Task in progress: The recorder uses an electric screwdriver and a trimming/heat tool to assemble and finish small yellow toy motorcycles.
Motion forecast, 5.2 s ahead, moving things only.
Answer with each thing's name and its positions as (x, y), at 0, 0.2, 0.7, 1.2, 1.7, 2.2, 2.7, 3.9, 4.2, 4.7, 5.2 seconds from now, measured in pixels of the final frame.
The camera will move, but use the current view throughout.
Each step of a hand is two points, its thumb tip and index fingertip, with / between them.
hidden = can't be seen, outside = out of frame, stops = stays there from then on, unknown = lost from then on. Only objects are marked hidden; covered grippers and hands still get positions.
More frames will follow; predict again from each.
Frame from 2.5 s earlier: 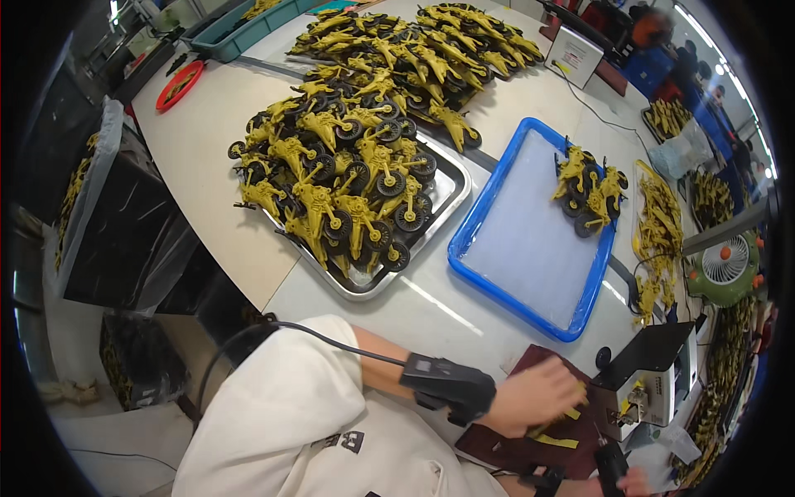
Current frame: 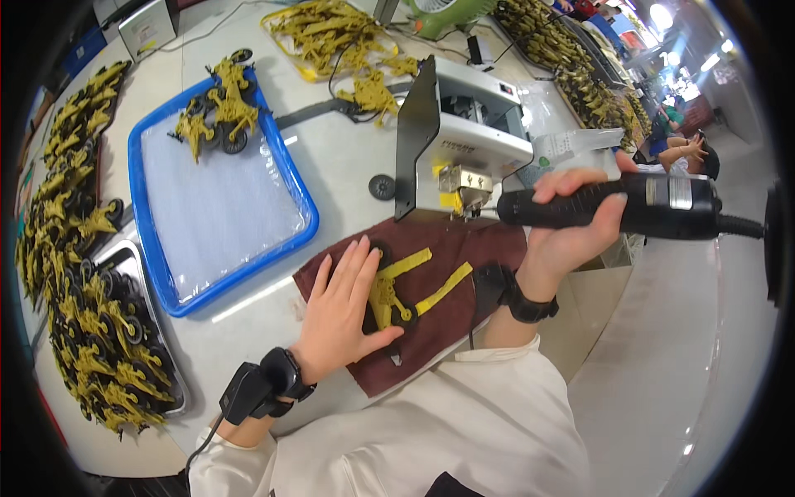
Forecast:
black electric screwdriver: (615, 206) (581, 168) (499, 279) (463, 261) (439, 288) (578, 186) (498, 243) (571, 180) (591, 208) (526, 330) (507, 321)
left hand: (394, 327)/(379, 254) (397, 333)/(367, 251) (387, 330)/(355, 256) (384, 326)/(359, 254) (388, 328)/(362, 253) (390, 331)/(375, 256) stops
right hand: (622, 187)/(614, 146) (570, 147)/(574, 122) (518, 309)/(497, 193) (460, 296)/(457, 190) (395, 327)/(398, 228) (588, 150)/(592, 125) (518, 251)/(492, 169) (563, 151)/(573, 129) (624, 186)/(610, 144) (539, 377)/(546, 259) (515, 359)/(519, 261)

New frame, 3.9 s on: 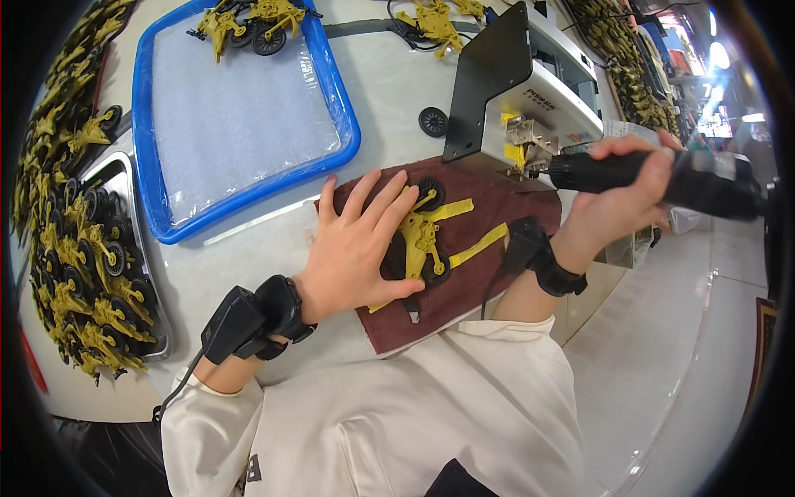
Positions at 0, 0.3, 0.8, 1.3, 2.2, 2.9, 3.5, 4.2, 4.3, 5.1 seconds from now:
black electric screwdriver: (652, 178) (666, 212) (598, 319) (574, 303) (561, 305) (621, 269) (537, 329) (652, 174) (649, 168) (570, 245)
right hand: (660, 149)/(660, 130) (706, 207)/(691, 159) (603, 370)/(630, 249) (577, 346)/(596, 242) (533, 341)/(577, 254) (634, 288)/(647, 206) (463, 348)/(523, 272) (663, 144)/(662, 124) (656, 139)/(658, 117) (574, 262)/(574, 186)

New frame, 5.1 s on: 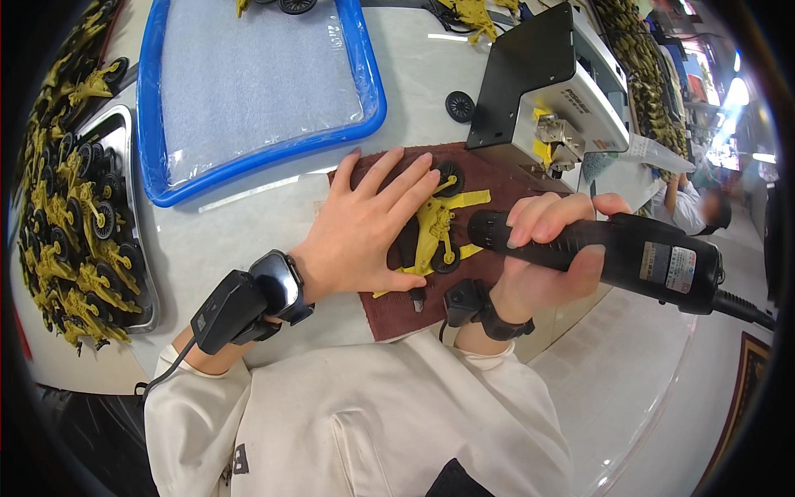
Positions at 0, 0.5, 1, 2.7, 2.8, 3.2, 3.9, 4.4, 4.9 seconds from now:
black electric screwdriver: (599, 248) (609, 273) (597, 213) (603, 228) (605, 223) (596, 197) (595, 202) (596, 202) (589, 180)
steel tray: (97, 224) (97, 224) (97, 224) (97, 224) (97, 224) (98, 234) (131, 301) (171, 357) (225, 429)
pile of yellow toy motorcycles: (77, 242) (77, 242) (77, 242) (77, 242) (77, 242) (76, 253) (101, 318) (137, 385) (211, 462)
left hand: (415, 272)/(435, 175) (432, 268)/(441, 171) unknown
right hand: (604, 267)/(607, 190) (619, 292)/(626, 213) (595, 197)/(589, 166) (605, 213)/(609, 178) (607, 209)/(610, 176) (612, 179)/(606, 155) (609, 176)/(599, 155) (609, 175)/(597, 156) (601, 153)/(590, 140)

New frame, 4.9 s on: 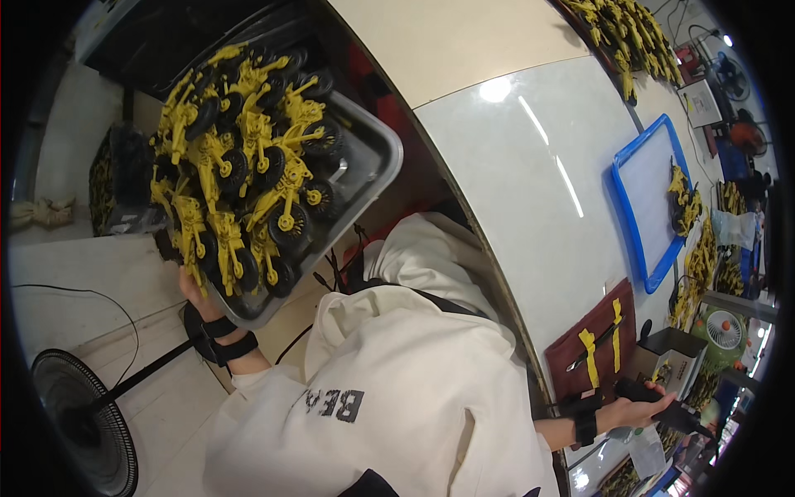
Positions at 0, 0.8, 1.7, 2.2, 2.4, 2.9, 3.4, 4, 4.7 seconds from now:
black electric screwdriver: (656, 404) (662, 401) (643, 421) (654, 415) (651, 420) (648, 420) (645, 425) stops
steel tray: (280, 193) (283, 151) (424, 12) (456, 11) stops
pile of yellow toy motorcycles: (242, 168) (315, 168) hidden hidden hidden hidden hidden hidden hidden
yellow toy motorcycle: (685, 205) (685, 205) (685, 205) (686, 213) (657, 213) (639, 228) (670, 209) (646, 337) (628, 346)
yellow toy motorcycle: (678, 185) (678, 185) (678, 185) (681, 179) (660, 166) (650, 174) (661, 186) stops
left hand: (189, 262)/(198, 243) (207, 209)/(212, 208) (331, 21)/(336, 17) (674, 244)/(697, 217) (647, 233)/(671, 214) (628, 245)/(653, 227) (674, 238)/(679, 203) (615, 368)/(655, 330) (620, 318)/(628, 322)
right hand: (676, 392)/(670, 390) (677, 383)/(676, 383) (655, 412)/(653, 411) (664, 400)/(658, 406) (661, 408)/(656, 412) (659, 406)/(658, 409) (656, 413)/(657, 414) stops

